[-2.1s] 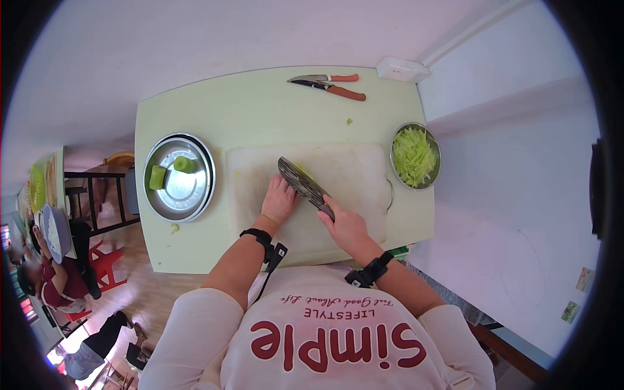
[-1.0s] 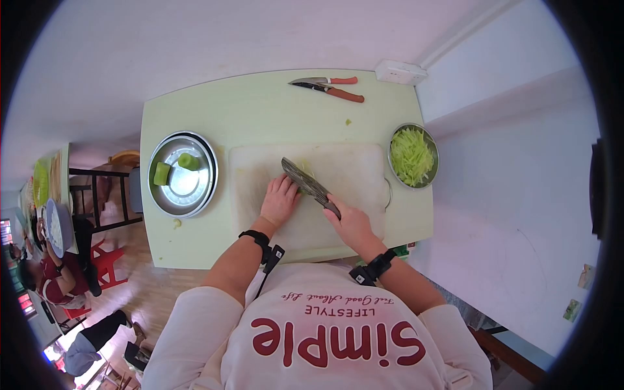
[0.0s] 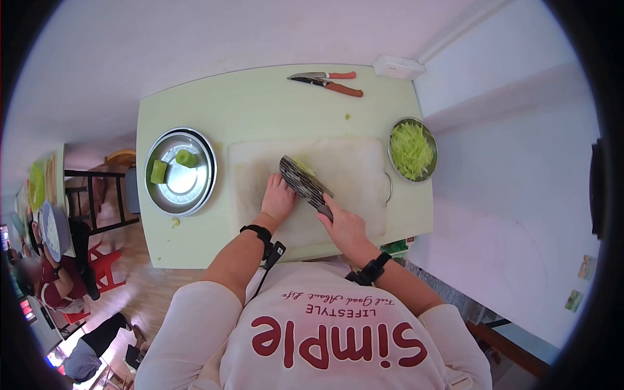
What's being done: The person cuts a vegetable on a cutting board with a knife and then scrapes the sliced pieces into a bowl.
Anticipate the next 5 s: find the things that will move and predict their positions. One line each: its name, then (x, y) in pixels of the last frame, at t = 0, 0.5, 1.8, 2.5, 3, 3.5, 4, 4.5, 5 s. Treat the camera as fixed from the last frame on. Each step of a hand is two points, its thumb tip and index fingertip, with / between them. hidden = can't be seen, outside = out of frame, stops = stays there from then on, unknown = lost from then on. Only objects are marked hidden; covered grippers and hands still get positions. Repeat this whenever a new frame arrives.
patterned cleaver knife: (307, 185) (308, 184) (312, 189) (311, 188) (311, 181) (320, 179) (313, 190) stops
right hand: (318, 217)/(326, 196) (318, 212)/(327, 194) (325, 217)/(332, 200) (322, 219)/(330, 200) (323, 209)/(329, 192) (333, 204)/(336, 191) (326, 220)/(333, 203) stops

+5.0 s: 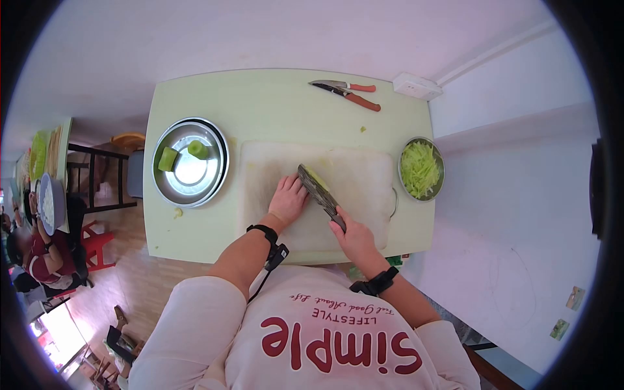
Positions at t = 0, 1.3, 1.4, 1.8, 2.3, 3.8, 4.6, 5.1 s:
patterned cleaver knife: (322, 195) (347, 192) (343, 191) (338, 196) (345, 201) (348, 199) (352, 205) (333, 186)
thin green celtuce slices: hidden hidden (324, 180) (340, 170) (340, 170) (340, 170) (349, 170) (340, 169)
right hand: (331, 224)/(339, 209) (364, 204)/(350, 212) (357, 208)/(347, 216) (348, 217)/(349, 216) (357, 223)/(358, 218) (356, 230)/(368, 211) (358, 236)/(366, 221) (345, 209)/(346, 202)

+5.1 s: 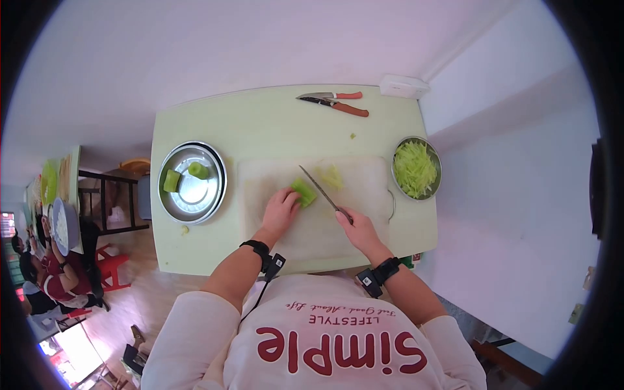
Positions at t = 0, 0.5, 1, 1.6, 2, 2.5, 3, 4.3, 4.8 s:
patterned cleaver knife: (325, 194) (325, 193) (312, 205) (309, 206) (310, 204) (309, 202) (311, 202) (311, 198) (318, 198)
right hand: (338, 215)/(339, 208) (336, 214)/(338, 209) (327, 232)/(332, 218) (319, 235)/(328, 219) (319, 232)/(329, 217) (319, 230)/(328, 217) (320, 230)/(328, 217) (319, 224)/(328, 209) (329, 222)/(334, 213)

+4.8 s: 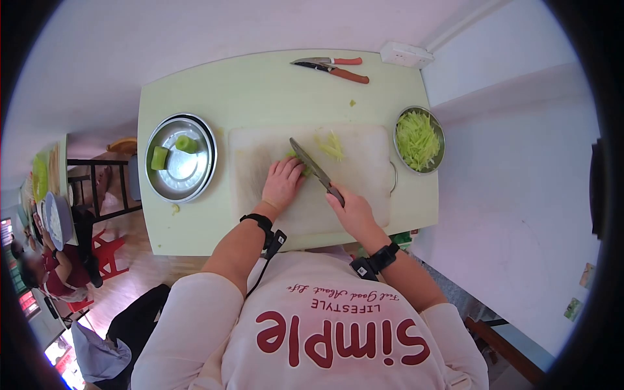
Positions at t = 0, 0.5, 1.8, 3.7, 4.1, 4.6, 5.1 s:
patterned cleaver knife: (316, 170) (331, 170) (322, 167) (320, 165) (338, 160) (336, 165) (310, 176)
right hand: (329, 195)/(334, 185) (342, 186)/(336, 196) (337, 186)/(339, 179) (337, 185)/(339, 178) (347, 181)/(343, 190) (346, 186)/(346, 193) (325, 203)/(331, 188)

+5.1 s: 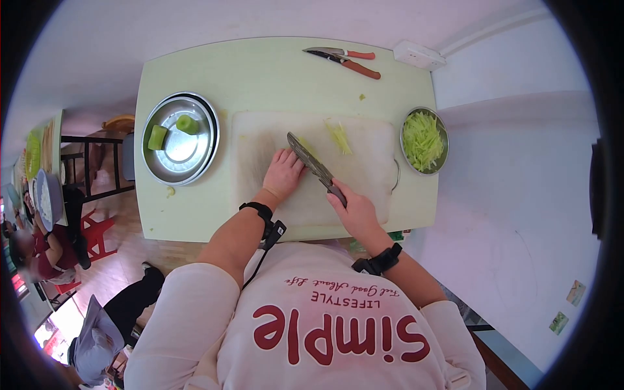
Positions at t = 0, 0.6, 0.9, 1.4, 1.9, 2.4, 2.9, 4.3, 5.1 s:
patterned cleaver knife: (316, 167) (334, 163) (359, 166) (368, 171) (361, 180) (373, 163) (365, 161) (334, 113) (313, 166)
thin green celtuce slices: (338, 136) (338, 136) (345, 139) (357, 143) (348, 139) (342, 140) stops
left hand: (304, 168)/(304, 156) (306, 168)/(307, 154) (318, 166)/(333, 148) (338, 156)/(352, 139) (349, 163)/(354, 156) (327, 81)/(338, 71) (50, 166)/(106, 15) (290, 161)/(290, 150) (298, 166)/(299, 157)
right hand: (330, 196)/(336, 181) (346, 192)/(342, 188) (376, 183)/(356, 189) (373, 203)/(382, 187) (363, 208)/(372, 189) (379, 192)/(374, 187) (371, 185)/(364, 189) (350, 142)/(340, 143) (329, 196)/(333, 182)

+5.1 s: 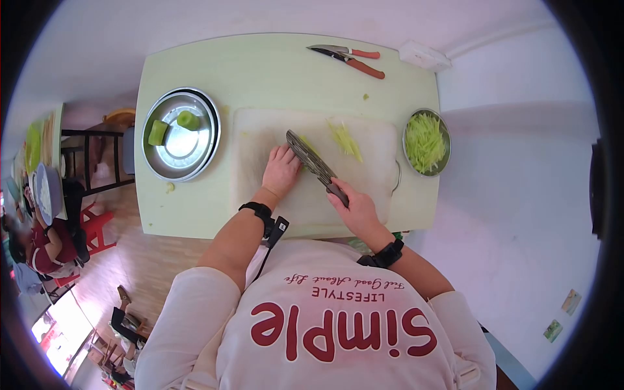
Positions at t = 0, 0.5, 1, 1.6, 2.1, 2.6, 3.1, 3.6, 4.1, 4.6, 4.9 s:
patterned cleaver knife: (315, 165) (313, 166) (312, 164) (313, 159) (319, 167) (316, 172) (315, 167) (319, 163) (323, 176) stops
right hand: (330, 196)/(334, 182) (324, 199)/(330, 182) (324, 197)/(331, 180) (325, 189)/(331, 174) (334, 198)/(338, 182) (329, 203)/(335, 185) (328, 199)/(335, 182) (333, 192)/(336, 177) (336, 207)/(342, 190) (332, 208)/(340, 190) (330, 209)/(338, 189)

